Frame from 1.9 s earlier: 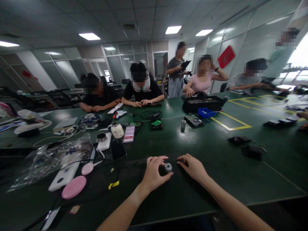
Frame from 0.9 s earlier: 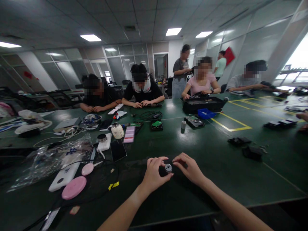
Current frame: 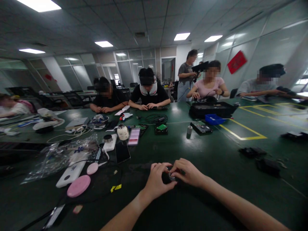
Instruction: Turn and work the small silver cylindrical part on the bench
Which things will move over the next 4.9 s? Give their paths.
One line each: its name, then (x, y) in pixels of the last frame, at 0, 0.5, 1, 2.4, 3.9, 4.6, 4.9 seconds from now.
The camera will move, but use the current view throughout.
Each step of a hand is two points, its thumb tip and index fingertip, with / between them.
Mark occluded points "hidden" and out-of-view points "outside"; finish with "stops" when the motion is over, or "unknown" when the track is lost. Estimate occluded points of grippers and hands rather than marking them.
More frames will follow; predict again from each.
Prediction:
left hand: (174, 183)/(172, 166) (173, 181)/(173, 168) (172, 182)/(173, 167) (178, 185)/(176, 173) stops
right hand: (172, 174)/(171, 174) (174, 178)/(171, 172) (174, 179)/(169, 172) (183, 160)/(181, 159) (178, 177)/(176, 175) (175, 176)/(175, 176) (176, 179)/(173, 171)

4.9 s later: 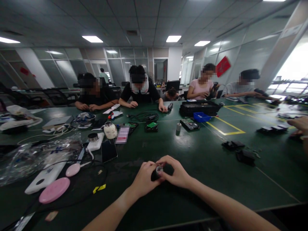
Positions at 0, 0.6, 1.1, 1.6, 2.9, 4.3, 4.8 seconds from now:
right hand: (161, 172)/(158, 165) (162, 172)/(159, 168) (161, 178)/(156, 170) (161, 176)/(157, 170) (161, 171)/(157, 168) (170, 158)/(172, 158) (161, 171)/(161, 172)

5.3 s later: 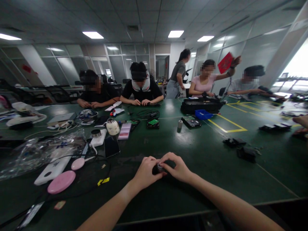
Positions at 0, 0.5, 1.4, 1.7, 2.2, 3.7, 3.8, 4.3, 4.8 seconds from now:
right hand: (162, 165)/(161, 164) (168, 162)/(163, 158) (162, 165)/(159, 161) (162, 163)/(159, 162) (174, 159)/(173, 158) (162, 166)/(159, 164) (162, 167)/(157, 163) (163, 162)/(160, 160) (164, 160)/(162, 161)

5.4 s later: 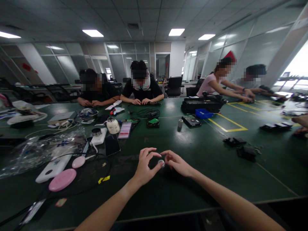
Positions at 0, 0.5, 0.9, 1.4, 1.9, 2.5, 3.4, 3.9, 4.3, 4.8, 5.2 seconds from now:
left hand: (161, 162)/(161, 157) (158, 158)/(159, 156) (153, 159)/(153, 158) (160, 160)/(161, 158) (160, 160)/(161, 159) (159, 161)/(163, 154) (164, 170)/(161, 152) (165, 170)/(162, 153) stops
right hand: (165, 163)/(161, 156) (161, 173)/(161, 164) (161, 173)/(160, 164) (161, 173)/(161, 165) (161, 173)/(160, 164) (162, 172)/(159, 157) (162, 165)/(160, 160) (167, 153)/(167, 152) (170, 160)/(169, 158) (171, 162)/(170, 159) (166, 160)/(168, 161)

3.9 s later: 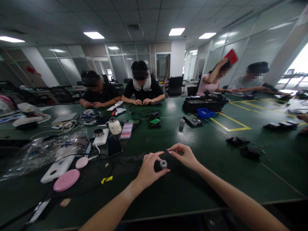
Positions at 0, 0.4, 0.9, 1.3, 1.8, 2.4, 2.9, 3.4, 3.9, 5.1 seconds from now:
left hand: (168, 171)/(164, 154) (167, 171)/(164, 155) (168, 171)/(164, 154) (168, 172)/(165, 155) (166, 172)/(167, 162) (166, 172)/(166, 156) (167, 173)/(165, 156) (167, 174)/(165, 156) (167, 172)/(165, 158) (169, 172)/(165, 159)
right hand: (169, 154)/(169, 152) (172, 160)/(171, 158) (174, 162)/(172, 160) (168, 160)/(170, 161) (165, 164)/(166, 168) (166, 163)/(166, 167) (167, 159)/(166, 155) (166, 161)/(164, 158) (165, 164)/(161, 156) (171, 156)/(170, 156)

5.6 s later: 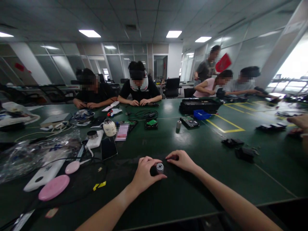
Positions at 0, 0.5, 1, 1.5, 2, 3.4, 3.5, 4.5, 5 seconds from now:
left hand: (166, 177)/(162, 163) (165, 176)/(163, 165) (165, 176)/(163, 166) (165, 178)/(162, 164) (166, 178)/(162, 165) (165, 177)/(162, 165) (165, 177)/(162, 165) (165, 177)/(163, 167) (166, 179)/(162, 170)
right hand: (168, 160)/(166, 159) (162, 168)/(160, 169) (164, 168)/(161, 169) (164, 169)/(160, 163) (165, 166)/(161, 162) (169, 156)/(168, 155) (170, 156)/(169, 155) (163, 167)/(162, 166) (162, 172)/(160, 169)

